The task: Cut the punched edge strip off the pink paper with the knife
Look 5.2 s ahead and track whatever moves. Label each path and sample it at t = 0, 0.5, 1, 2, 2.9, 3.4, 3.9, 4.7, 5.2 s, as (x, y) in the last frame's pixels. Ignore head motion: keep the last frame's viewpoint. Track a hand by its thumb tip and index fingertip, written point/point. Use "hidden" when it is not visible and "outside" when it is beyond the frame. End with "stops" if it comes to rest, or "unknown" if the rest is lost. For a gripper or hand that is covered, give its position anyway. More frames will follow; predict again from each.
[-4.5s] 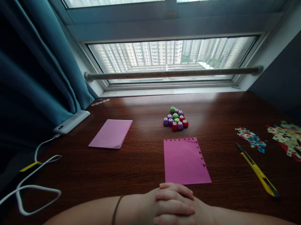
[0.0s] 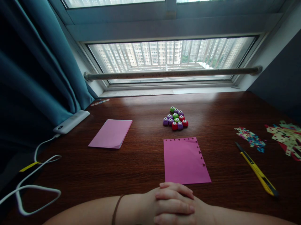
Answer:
yellow utility knife: (257, 171) (257, 171) (257, 171) (257, 171) (257, 171) (257, 171) (257, 171) (250, 162) (195, 140)
left hand: (172, 185)/(158, 184) (173, 182)/(161, 180) (173, 182)/(161, 179) (169, 193)/(170, 176) (168, 191)/(170, 179) (168, 195)/(169, 175) (179, 218)/(191, 200) (173, 174)/(177, 157) (175, 174)/(175, 157)
right hand: (185, 194)/(193, 196) (186, 195)/(193, 196) (184, 199)/(193, 196) (170, 192)/(167, 212) (168, 185)/(161, 221) (171, 185)/(168, 217) (176, 206)/(163, 196) (240, 156)/(241, 150) (190, 142)/(181, 136)

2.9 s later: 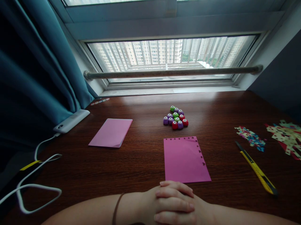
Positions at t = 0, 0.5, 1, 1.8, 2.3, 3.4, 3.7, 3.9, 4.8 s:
pink paper sheet with punched edges: (186, 159) (186, 159) (186, 159) (186, 159) (182, 163) (180, 162) stops
yellow utility knife: (257, 169) (257, 169) (257, 169) (250, 161) (195, 139) (181, 140) stops
left hand: (168, 190)/(170, 177) (168, 194)/(169, 174) (179, 216)/(191, 198) (173, 173)/(177, 156) (175, 173)/(175, 156) (174, 173)/(174, 158) stops
right hand: (168, 183)/(161, 219) (171, 184)/(168, 215) (176, 205)/(163, 195) (240, 155)/(240, 150) (190, 141)/(181, 135) (178, 141)/(178, 143) stops

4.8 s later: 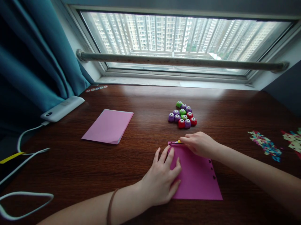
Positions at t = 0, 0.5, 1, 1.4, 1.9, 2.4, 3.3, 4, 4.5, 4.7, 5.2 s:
yellow utility knife: (190, 141) (192, 142) (196, 142) (200, 143) (201, 142) (205, 143) (212, 143) (219, 143) (224, 144) (227, 144) (227, 144)
right hand: (186, 142)/(186, 144) (188, 143)/(188, 145) (192, 144)/(193, 146) (196, 144)/(196, 146) (197, 144)/(197, 146) (200, 144)/(200, 147) (207, 145)/(207, 147) (214, 145)/(213, 147) (218, 146)/(218, 148) (221, 146)/(221, 149) (222, 146)/(222, 148)

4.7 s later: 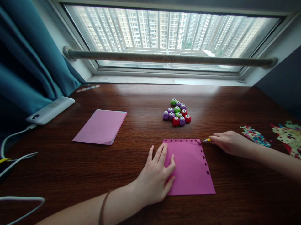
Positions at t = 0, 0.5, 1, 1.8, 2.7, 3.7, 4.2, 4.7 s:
pink paper sheet with punched edges: (186, 166) (186, 166) (198, 178) (207, 198) stops
yellow utility knife: (220, 139) (220, 139) (219, 153) (205, 163) (203, 161) (211, 161) (219, 161) (225, 160)
right hand: (214, 141)/(215, 144) (215, 141)/(216, 144) (212, 154)/(209, 152) (200, 163)/(197, 165) (199, 163)/(197, 166) (208, 162)/(208, 167) (215, 162)/(216, 166) (221, 162)/(223, 166)

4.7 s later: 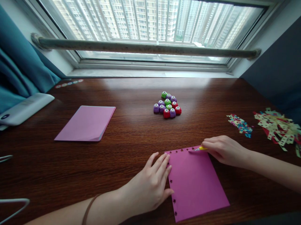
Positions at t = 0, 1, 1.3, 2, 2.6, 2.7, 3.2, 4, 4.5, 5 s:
pink paper sheet with punched edges: (195, 182) (195, 182) (192, 186) (170, 193) (154, 186) (154, 186) (171, 196) stops
yellow utility knife: (212, 147) (234, 145) (235, 147) (203, 153) (194, 140) (197, 140) (193, 174) (191, 172) (191, 171) (194, 175)
left hand: (174, 191)/(173, 169) (174, 191)/(172, 168) (172, 186)/(171, 169) (166, 181)/(172, 169) (166, 181)/(173, 168) (166, 180)/(173, 166) (171, 185)/(175, 164) stops
right hand: (208, 148)/(210, 152) (230, 145)/(229, 149) (226, 149)/(225, 149) (190, 160)/(198, 154) (190, 134)/(190, 144) (193, 134)/(192, 144) (187, 170)/(178, 160) (185, 168)/(182, 170) (189, 169)/(181, 162) (195, 175)/(184, 166)

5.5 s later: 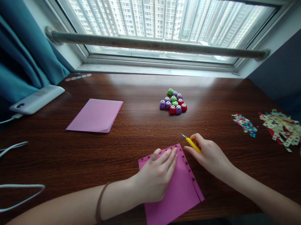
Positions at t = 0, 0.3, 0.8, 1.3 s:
pink paper sheet with punched edges: (169, 184) (162, 183) (158, 179) (155, 178)
yellow utility knife: (198, 150) (191, 142) (191, 142) (188, 141)
left hand: (172, 179)/(179, 155) (170, 178)/(177, 160) (171, 177)/(176, 163) (171, 180)/(175, 168)
right hand: (187, 146)/(191, 145) (179, 145)/(188, 141) (180, 145)/(188, 142) (174, 145)/(184, 139)

